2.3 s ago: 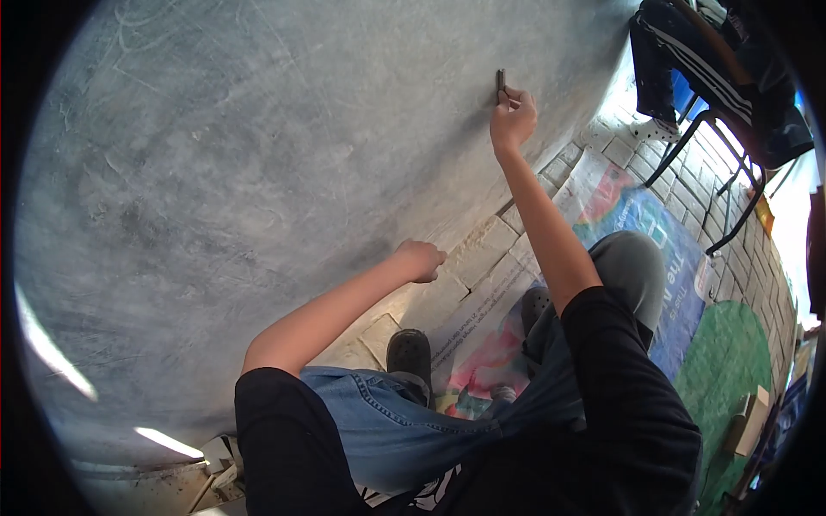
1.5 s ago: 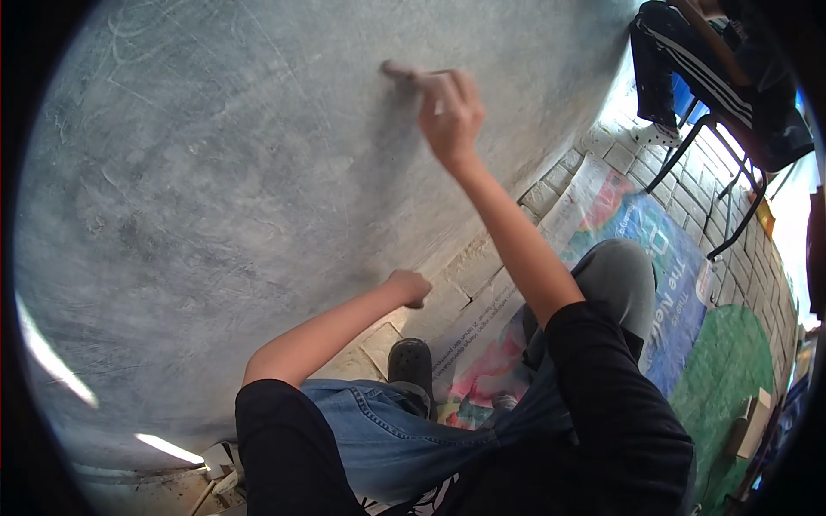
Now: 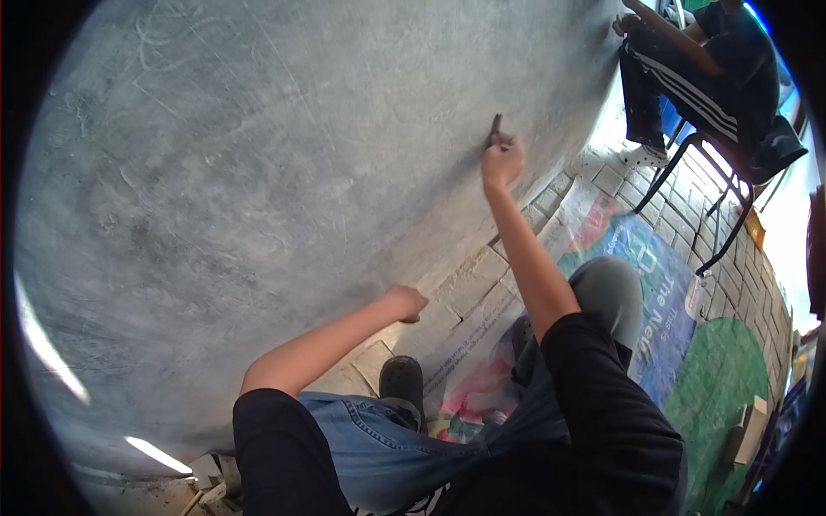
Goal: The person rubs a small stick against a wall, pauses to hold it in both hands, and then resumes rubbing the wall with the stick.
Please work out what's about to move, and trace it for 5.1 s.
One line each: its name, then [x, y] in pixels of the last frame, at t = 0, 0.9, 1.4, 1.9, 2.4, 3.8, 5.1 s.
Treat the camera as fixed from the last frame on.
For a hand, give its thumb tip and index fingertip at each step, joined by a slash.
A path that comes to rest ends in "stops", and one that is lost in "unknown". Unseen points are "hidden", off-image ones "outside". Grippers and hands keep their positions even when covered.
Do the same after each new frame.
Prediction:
small brown stick: [494, 132] [493, 114] [500, 136] [456, 98] [387, 106] [390, 118] [354, 136]
left hand: [413, 321]/[418, 307] [421, 305]/[426, 294] [422, 315]/[427, 303] [423, 313]/[428, 302] [418, 322]/[418, 312] [422, 327]/[423, 319] [419, 317]/[421, 311]
right hand: [501, 139]/[499, 133] [489, 112]/[488, 107] [500, 133]/[504, 132] [461, 108]/[457, 101] [393, 115]/[388, 115] [407, 123]/[399, 119] [360, 141]/[361, 135]

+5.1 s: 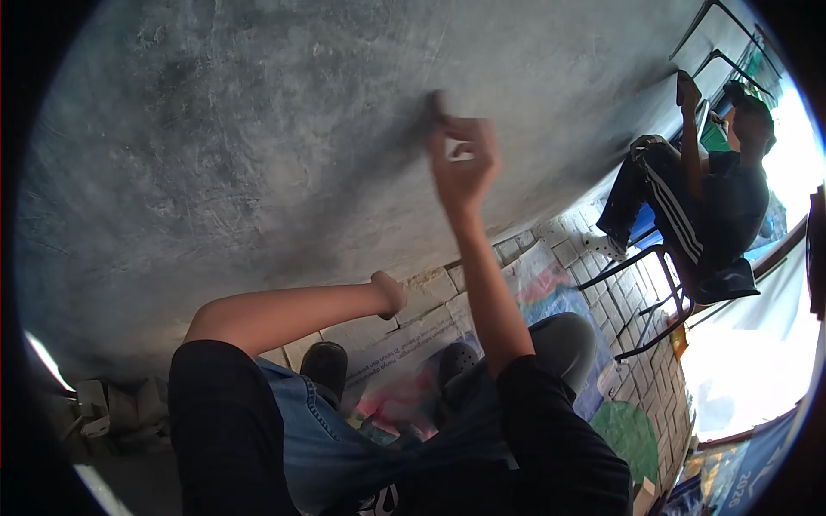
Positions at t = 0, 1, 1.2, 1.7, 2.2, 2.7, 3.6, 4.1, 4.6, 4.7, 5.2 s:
small brown stick: [441, 119] [526, 156] [490, 111] [526, 156] [471, 124] [517, 134] [508, 128] [492, 126] stops
left hand: [380, 312]/[381, 307] [379, 312]/[387, 305] [378, 316]/[380, 310] [376, 315]/[377, 310] [363, 311]/[369, 308] [372, 309]/[378, 307] stops
right hand: [444, 126]/[448, 121] [535, 153]/[530, 155] [505, 116]/[506, 117] [532, 153]/[531, 153] [473, 132]/[481, 129] [523, 132]/[525, 132] [516, 124]/[524, 120] [494, 129]/[511, 103] stops

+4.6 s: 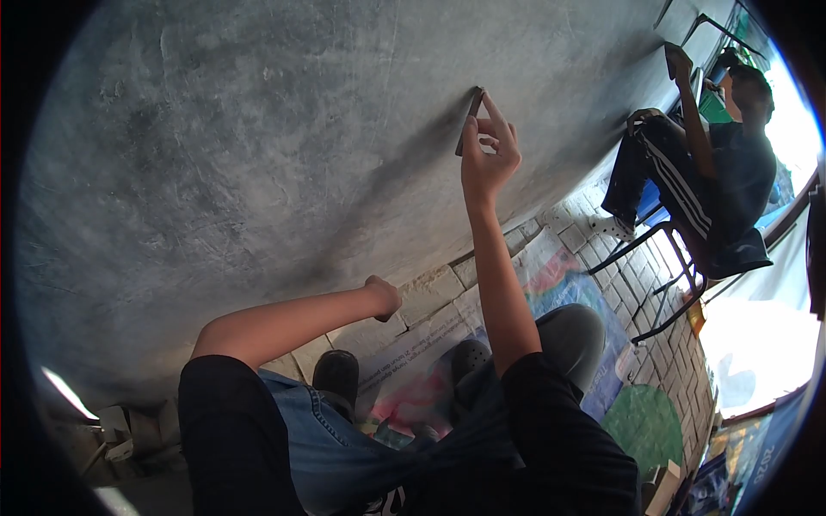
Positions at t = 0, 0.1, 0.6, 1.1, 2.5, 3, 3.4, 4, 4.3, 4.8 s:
small brown stick: [470, 121] [469, 121] [469, 124] [474, 123] [459, 124] [463, 126] [461, 126] [527, 99] [541, 23] [478, 122]
right hand: [471, 123]/[487, 96] [473, 121]/[487, 96] [472, 123]/[487, 97] [475, 120]/[490, 98] [465, 124]/[481, 101] [465, 123]/[482, 102] [468, 123]/[481, 104] [531, 96]/[547, 87] [547, 24]/[564, 4] [484, 122]/[484, 91]

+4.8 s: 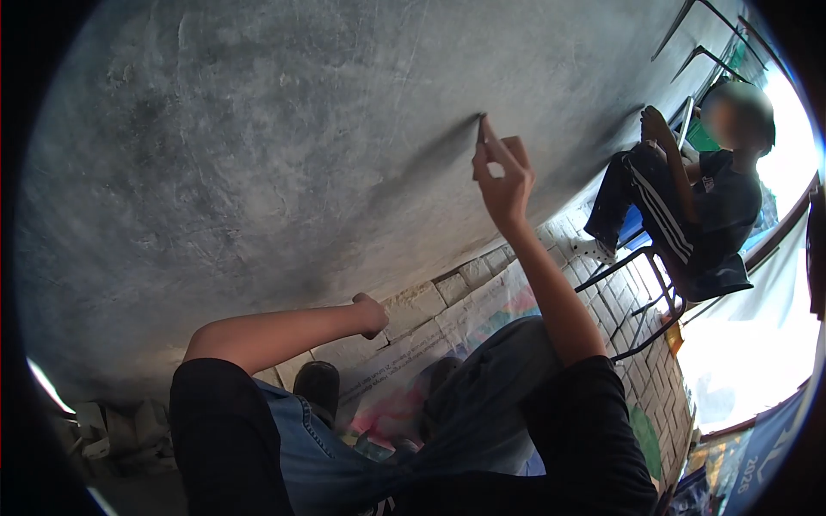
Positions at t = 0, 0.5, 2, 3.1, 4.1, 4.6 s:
small brown stick: [479, 147] [461, 154] [473, 143] [490, 142] [497, 167] [490, 130]
right hand: [484, 146]/[488, 118] [468, 151]/[480, 121] [477, 142]/[491, 113] [493, 145]/[506, 119] [500, 168]/[494, 147] [491, 131]/[490, 104]

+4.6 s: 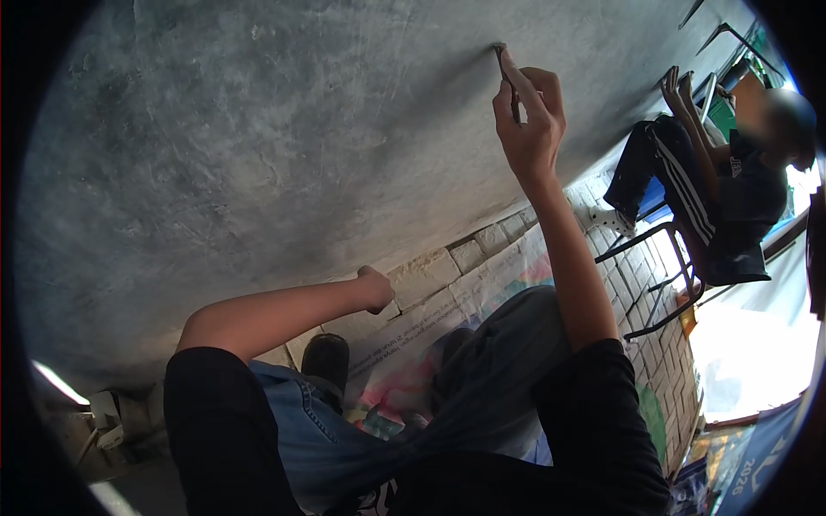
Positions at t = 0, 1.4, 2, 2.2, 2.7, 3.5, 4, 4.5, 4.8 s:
small brown stick: [508, 84] [558, 27] [544, 16] [536, 31] [523, 28] [541, 23] [536, 33] [559, 21] [538, 12]
left hand: [369, 307]/[370, 301] [568, 35]/[564, 18] [541, 29]/[558, 18] [526, 35]/[546, 33] [521, 34]/[535, 39] [532, 31]/[549, 31] [524, 38]/[545, 36] [556, 27]/[575, 30] [531, 15]/[551, 18]
right hand: [509, 85]/[507, 53] [549, 95]/[586, 78] [516, 333]/[513, 323] [502, 345]/[497, 333] [504, 336]/[493, 317] [495, 346]/[484, 318] [503, 362]/[490, 330] [504, 369]/[488, 340] [498, 389]/[481, 359]

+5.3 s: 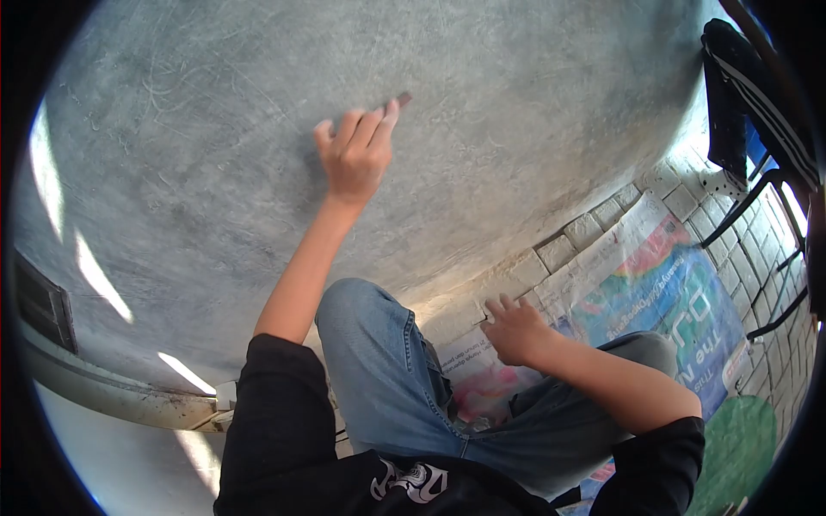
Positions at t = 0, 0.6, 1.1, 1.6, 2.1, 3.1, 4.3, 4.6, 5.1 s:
small brown stick: [385, 111] [389, 116] [374, 128] [369, 129] [361, 137] [439, 185] [457, 220] [459, 218] [345, 120]
left hand: [384, 118]/[396, 108] [390, 118]/[399, 112] [374, 130]/[384, 123] [367, 132]/[377, 123] [362, 139]/[374, 129] [427, 165]/[447, 162] [447, 201]/[467, 198] [454, 209]/[465, 200] [347, 132]/[351, 117]
right hand: [500, 341]/[494, 329] [495, 352]/[487, 341] [497, 362]/[485, 338] [489, 352]/[485, 343] [491, 348]/[485, 337] [485, 341]/[477, 324] [462, 195]/[456, 189] [467, 193]/[462, 185] [457, 248]/[463, 223]

